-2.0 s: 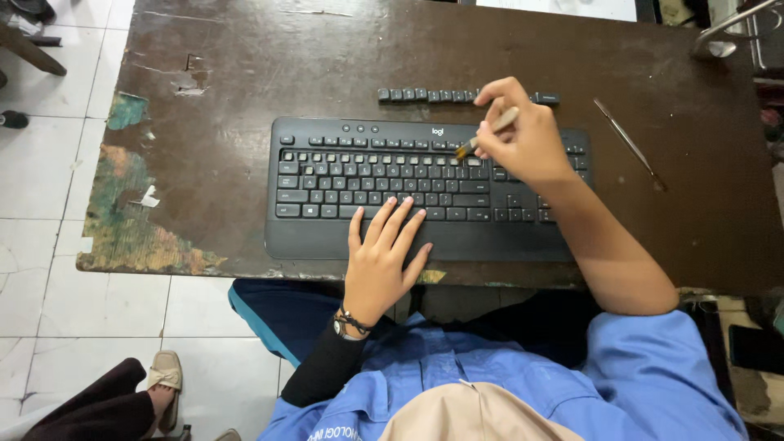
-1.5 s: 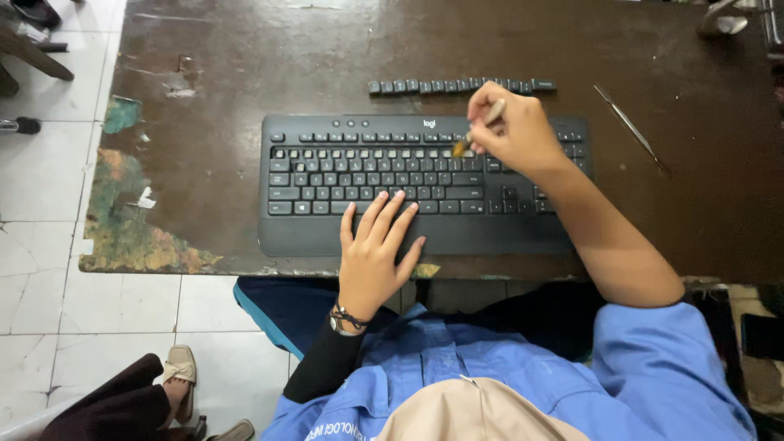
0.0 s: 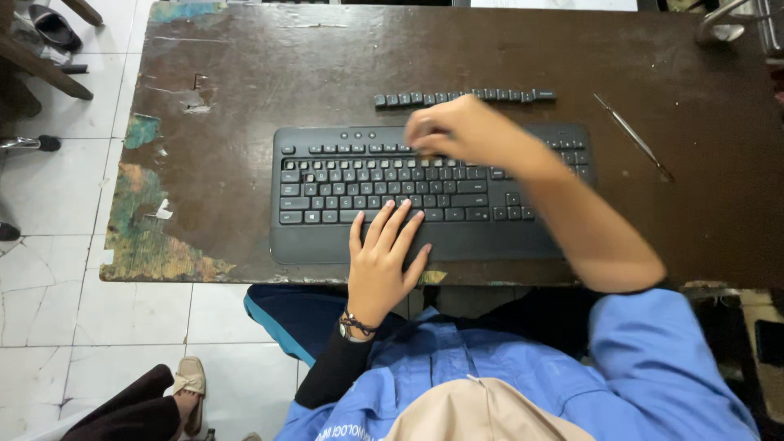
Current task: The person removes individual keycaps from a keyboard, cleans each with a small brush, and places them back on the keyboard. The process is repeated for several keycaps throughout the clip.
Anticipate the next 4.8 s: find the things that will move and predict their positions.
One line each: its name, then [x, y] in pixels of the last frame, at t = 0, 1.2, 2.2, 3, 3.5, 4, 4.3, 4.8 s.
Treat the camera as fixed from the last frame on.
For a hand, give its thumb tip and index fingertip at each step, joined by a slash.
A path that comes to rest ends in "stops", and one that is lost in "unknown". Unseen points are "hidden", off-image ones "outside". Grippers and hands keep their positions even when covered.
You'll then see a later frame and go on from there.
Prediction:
small brush with pale handle: [425, 137] [385, 135] [357, 138] [299, 146] [448, 138] [482, 145] stops
right hand: [412, 151]/[413, 147] [384, 145]/[388, 137] [345, 150]/[352, 144] [292, 157]/[299, 151] [440, 143]/[442, 138] [479, 144]/[473, 138] stops

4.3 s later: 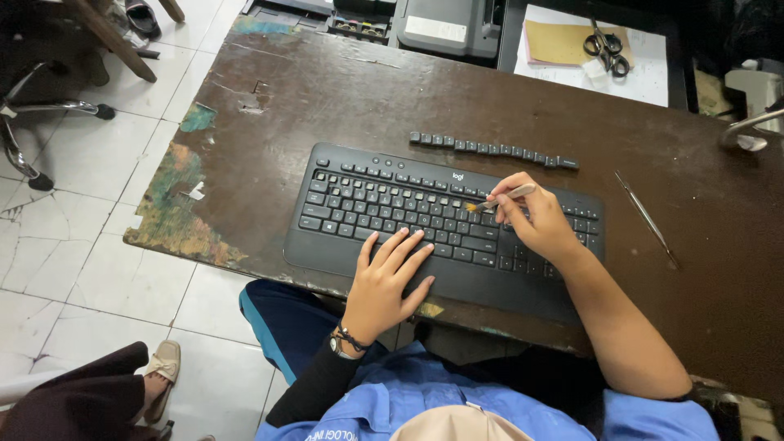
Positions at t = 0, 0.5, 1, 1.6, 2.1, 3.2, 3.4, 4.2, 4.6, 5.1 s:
small brush with pale handle: [501, 198] [500, 199] [485, 193] [469, 179] [488, 180] [514, 184] [512, 190] [433, 167] [433, 142] [359, 159]
right hand: [499, 195]/[493, 192] [501, 195]/[495, 193] [482, 190]/[479, 188] [457, 175]/[465, 176] [474, 180]/[480, 177] [504, 178]/[500, 178] [503, 189]/[508, 191] [418, 165]/[431, 167] [424, 135]/[431, 143] [344, 161]/[356, 162]

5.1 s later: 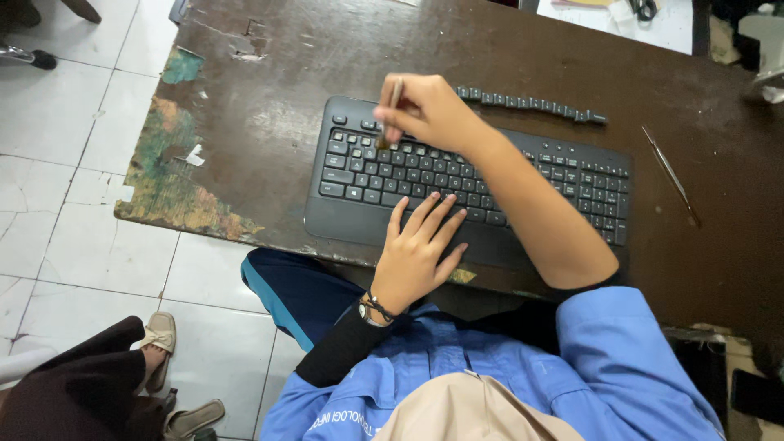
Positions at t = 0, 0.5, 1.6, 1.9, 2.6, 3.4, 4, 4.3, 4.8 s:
small brush with pale handle: [391, 114] [347, 106] [406, 119] [479, 136] [489, 136] [684, 62] [635, 139] [626, 171] [673, 152]
wide black keycap: [597, 119] [597, 119] [597, 119] [597, 119] [597, 119] [597, 119] [607, 125] [597, 154] [585, 143]
left hand: [463, 246]/[465, 213] [463, 243]/[462, 215] [464, 244]/[465, 214] [466, 245]/[468, 214] [467, 244]/[469, 213] [470, 245]/[474, 215] [556, 198]/[560, 173] [599, 154]/[611, 130] [589, 169]/[601, 123]
right hand: [374, 116]/[387, 117] [332, 114]/[349, 112] [395, 116]/[409, 127] [465, 136]/[480, 134] [482, 140]/[485, 148] [684, 79]/[662, 80] [594, 136]/[605, 113] [589, 160]/[599, 138] [716, 136]/[666, 107]

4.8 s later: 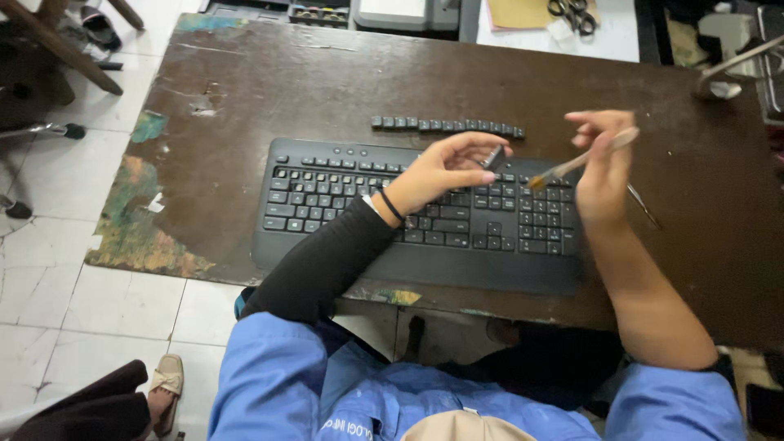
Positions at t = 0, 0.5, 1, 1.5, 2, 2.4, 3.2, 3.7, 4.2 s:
small brush with pale handle: [583, 158] [564, 158] [550, 180] [554, 168] [551, 177] [550, 182] [550, 163] [548, 175] [551, 177]
wide black keycap: [494, 158] [485, 156] [487, 166] [489, 173] [488, 168] [485, 177] [474, 162] [482, 174] [483, 176]
left hand: [498, 182]/[508, 137] [484, 181]/[489, 137] [489, 193]/[496, 151] [492, 199]/[498, 157] [489, 190]/[495, 150] [489, 200]/[495, 156] [480, 180]/[488, 143] [481, 192]/[494, 155] [488, 193]/[496, 158]
right hand: [612, 138]/[573, 115] [571, 157]/[556, 158] [559, 177]/[544, 184] [550, 162]/[539, 166] [556, 178]/[539, 183] [550, 181]/[539, 188] [548, 164]/[545, 162] [530, 176]/[531, 176] [534, 178]/[533, 179]

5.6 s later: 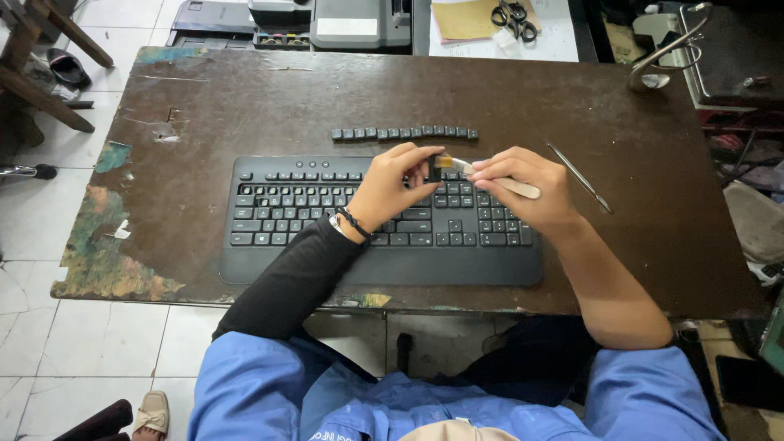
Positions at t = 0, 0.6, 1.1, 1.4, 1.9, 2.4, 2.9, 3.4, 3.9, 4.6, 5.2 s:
small brush with pale handle: [488, 176] [472, 187] [486, 208] [482, 183] [506, 165] [475, 167] [450, 168] [442, 184] stops
wide black keycap: [435, 168] [428, 171] [437, 179] [434, 179] [414, 173] [407, 170] [422, 161] [411, 187] stops
left hand: [436, 185]/[441, 151] [431, 188]/[437, 156] [437, 198]/[444, 163] [437, 194]/[442, 162] [424, 191]/[420, 153] [401, 163]/[418, 196] [386, 157]/[405, 151] [386, 188]/[395, 184] [392, 193]/[401, 188] [407, 195]/[410, 183] [407, 184]/[406, 177]
right hand: [473, 182]/[475, 181] [463, 196]/[461, 194] [469, 206]/[475, 220] [473, 185]/[469, 192] [501, 171]/[500, 177] [403, 179]/[404, 168] [430, 172]/[427, 154] [423, 195]/[421, 182] [424, 195]/[423, 184] [426, 194]/[421, 181] [425, 186]/[421, 178]

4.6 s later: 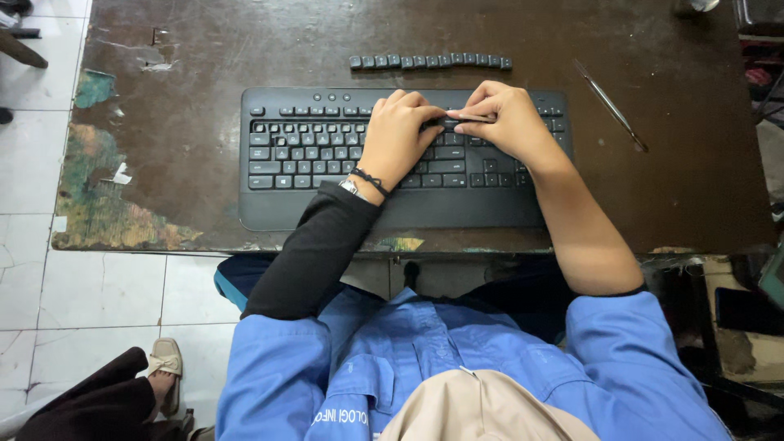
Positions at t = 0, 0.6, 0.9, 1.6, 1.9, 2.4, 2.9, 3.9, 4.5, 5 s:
small brush with pale handle: [473, 118] [480, 112] [503, 100] [493, 109] [487, 113] [482, 117] [478, 122] stops
wide black keycap: [448, 123] [450, 117] [469, 99] [461, 109] [459, 111] [452, 118] [450, 123] stops
left hand: [438, 131]/[441, 117] [441, 118]/[440, 111] [419, 125]/[443, 122] [414, 134]/[442, 129] [413, 132]/[441, 130] [422, 119]/[438, 112] [437, 122]/[441, 116] [439, 124]/[440, 123] [441, 126]/[433, 127] [428, 116]/[440, 116]
right hand: [458, 130]/[453, 115] [461, 120]/[456, 111] [477, 106]/[477, 96] [472, 115]/[468, 105] [469, 117]/[464, 107] [463, 123]/[458, 113] [458, 130]/[455, 116] stops

